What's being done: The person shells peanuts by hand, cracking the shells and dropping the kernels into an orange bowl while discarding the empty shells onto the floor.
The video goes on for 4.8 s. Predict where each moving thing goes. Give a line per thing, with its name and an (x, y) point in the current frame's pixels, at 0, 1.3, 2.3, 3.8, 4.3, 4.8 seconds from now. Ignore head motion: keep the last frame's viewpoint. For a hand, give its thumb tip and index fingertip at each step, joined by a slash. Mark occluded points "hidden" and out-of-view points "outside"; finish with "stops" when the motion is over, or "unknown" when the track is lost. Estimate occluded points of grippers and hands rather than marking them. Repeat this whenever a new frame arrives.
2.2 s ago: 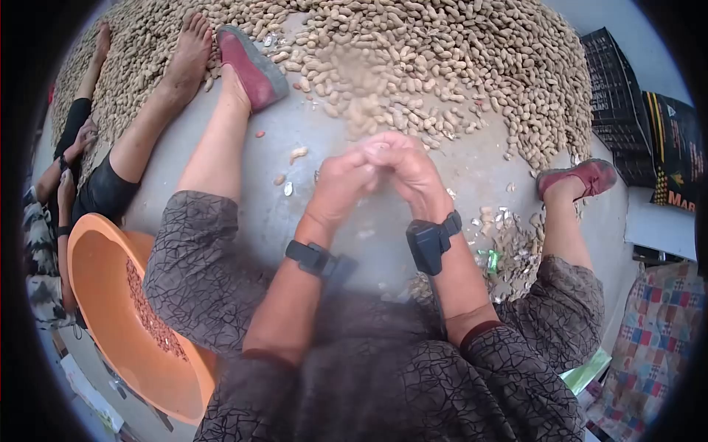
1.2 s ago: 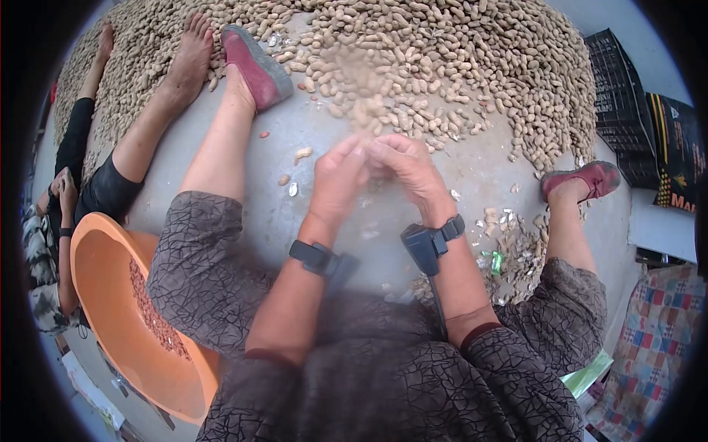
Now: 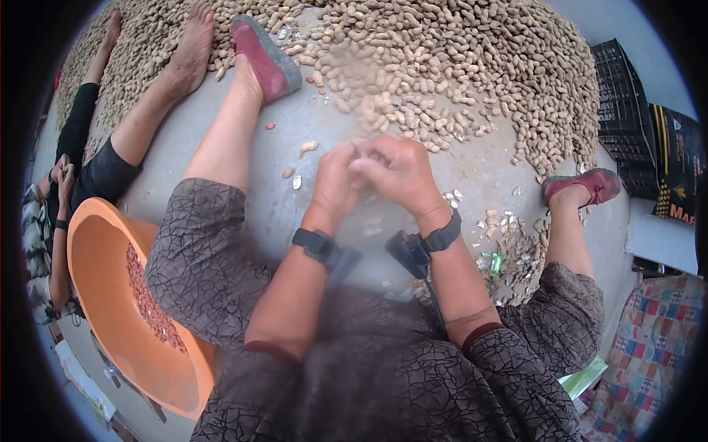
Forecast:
tan peanut pod: (363, 154) (390, 176) hidden hidden hidden hidden
tan peanut pod: hidden hidden (383, 167) (372, 169) (369, 182) (370, 175)
left hand: (349, 144)/(361, 150) (348, 145)/(357, 144) (372, 161)/(379, 168) (369, 181)/(384, 175) (369, 192)/(387, 179) (364, 177)/(380, 166)
right hand: (360, 164)/(370, 156) (401, 151)/(400, 153) (391, 168)/(396, 164) (381, 170)/(371, 170) (379, 185)/(372, 188) (374, 180)/(365, 195)

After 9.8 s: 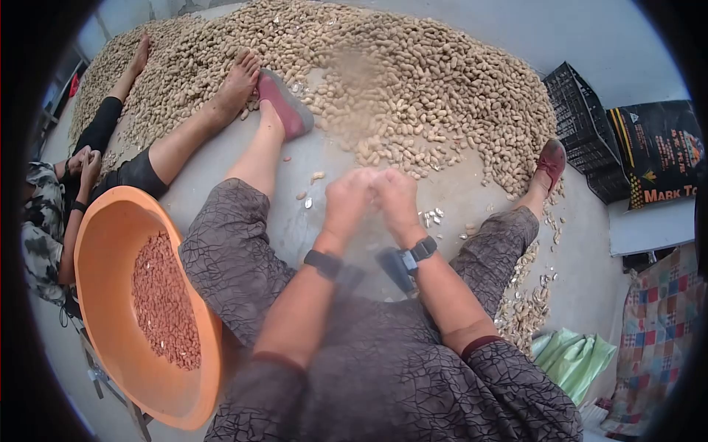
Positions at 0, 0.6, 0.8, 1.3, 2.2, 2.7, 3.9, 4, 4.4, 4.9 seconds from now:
tan peanut pod: (375, 173) (367, 175) (365, 176) (365, 181) (410, 197) (416, 198) (416, 198) (416, 198) hidden hidden
left hand: (365, 173)/(374, 172) (357, 172)/(370, 173) (356, 174)/(367, 179) (359, 171)/(367, 177) (353, 175)/(362, 179) (355, 180)/(364, 184) (339, 186)/(353, 193) (348, 179)/(363, 184) (352, 188)/(358, 190) (359, 178)/(369, 186)
right hand: (374, 172)/(369, 183) (368, 175)/(369, 183) (366, 173)/(369, 181) (370, 180)/(376, 177) (412, 190)/(418, 191) (385, 204)/(384, 203) (369, 188)/(373, 189) (368, 185)/(372, 185) (393, 178)/(390, 172) (382, 171)/(375, 176)

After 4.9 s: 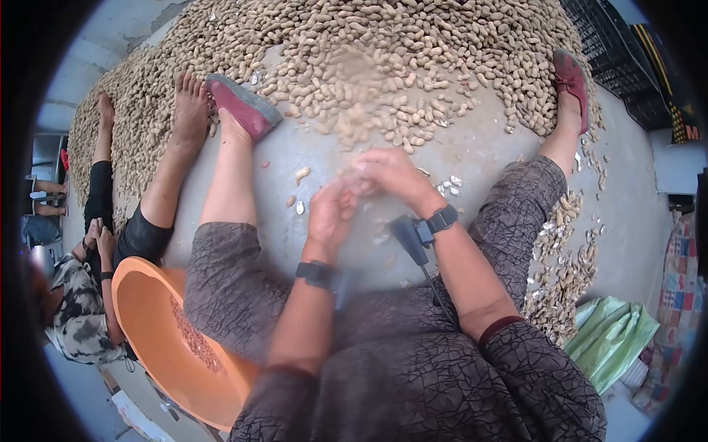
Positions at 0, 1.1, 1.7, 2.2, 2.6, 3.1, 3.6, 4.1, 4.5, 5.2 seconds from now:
tan peanut pod: (352, 172) (359, 179) (368, 170) (365, 163) (368, 165) (364, 164) (363, 165) (371, 176) (376, 175) (364, 178)
left hand: (339, 173)/(354, 179) (353, 181)/(367, 166) (364, 185)/(376, 165) (361, 178)/(372, 157) (360, 182)/(371, 159) (347, 178)/(372, 165) (354, 172)/(362, 156) (366, 181)/(372, 167) (369, 185)/(375, 175) (360, 181)/(371, 180)
right hand: (360, 164)/(354, 171) (364, 178)/(354, 171) (363, 175)/(350, 175) (361, 173)/(352, 174) (360, 173)/(357, 179) (356, 173)/(353, 184) (368, 166)/(367, 173) (374, 174)/(371, 180) (378, 175)/(376, 183) (366, 172)/(368, 187)

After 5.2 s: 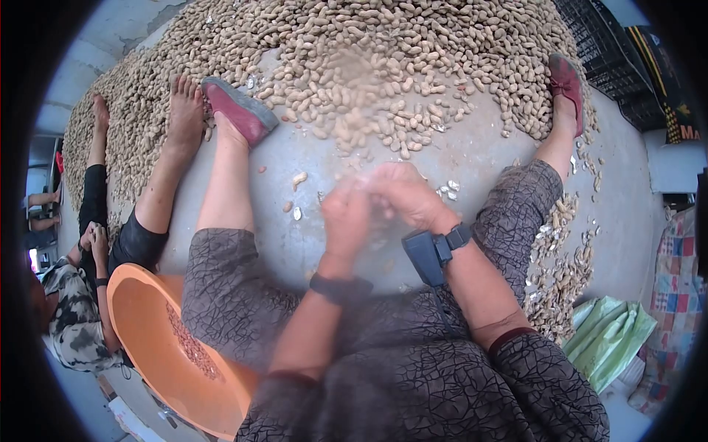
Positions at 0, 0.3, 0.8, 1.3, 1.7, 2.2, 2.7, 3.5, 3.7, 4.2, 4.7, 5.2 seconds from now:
tan peanut pod: (364, 183) (362, 181) (352, 180) (352, 198) (359, 192) (374, 191) (370, 196) (369, 201) (366, 193) (380, 193) (382, 195) (386, 180)
left hand: (360, 186)/(370, 185) (353, 183)/(365, 180) (343, 174)/(359, 175) (344, 175)/(367, 178) (342, 168)/(365, 180) (371, 185)/(375, 197) (371, 195)/(377, 200) (361, 196)/(371, 201) (358, 192)/(365, 196) (377, 192)/(384, 200) (376, 204)/(382, 197) (384, 181)/(388, 183)
right hand: (366, 177)/(368, 193) (361, 185)/(360, 191) (357, 189)/(360, 180) (355, 203)/(344, 186) (364, 192)/(358, 189) (384, 186)/(380, 194) (376, 198)/(378, 204) (372, 203)/(374, 208) (372, 205)/(377, 204) (387, 205)/(392, 203) (386, 198)/(386, 202) (381, 183)/(385, 183)

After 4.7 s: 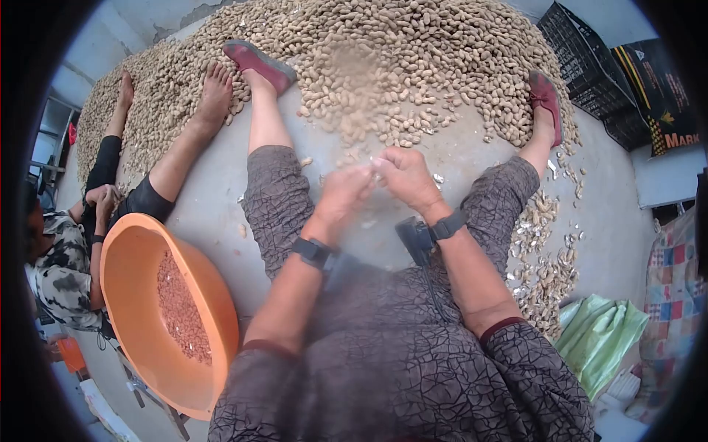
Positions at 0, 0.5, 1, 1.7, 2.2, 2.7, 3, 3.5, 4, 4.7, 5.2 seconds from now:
tan peanut pod: (374, 164) (378, 153) (372, 158) (383, 156) (385, 155) (393, 157) hidden hidden hidden hidden hidden
left hand: (369, 173)/(374, 169) (377, 156)/(380, 160) (364, 157)/(371, 160) (358, 153)/(367, 160) (372, 160)/(379, 163) (349, 148)/(356, 153) (366, 152)/(359, 154) (367, 160)/(365, 158) (251, 135)/(259, 132) (178, 199)/(169, 190) (391, 133)/(396, 128)
right hand: (377, 162)/(377, 167) (374, 151)/(377, 155) (366, 161)/(367, 155) (380, 157)/(384, 160) (382, 159)/(380, 159) (393, 157)/(391, 159) (392, 180)/(398, 176) (387, 180)/(392, 175) (391, 180)/(398, 178) (413, 160)/(420, 160) (429, 151)/(435, 152)

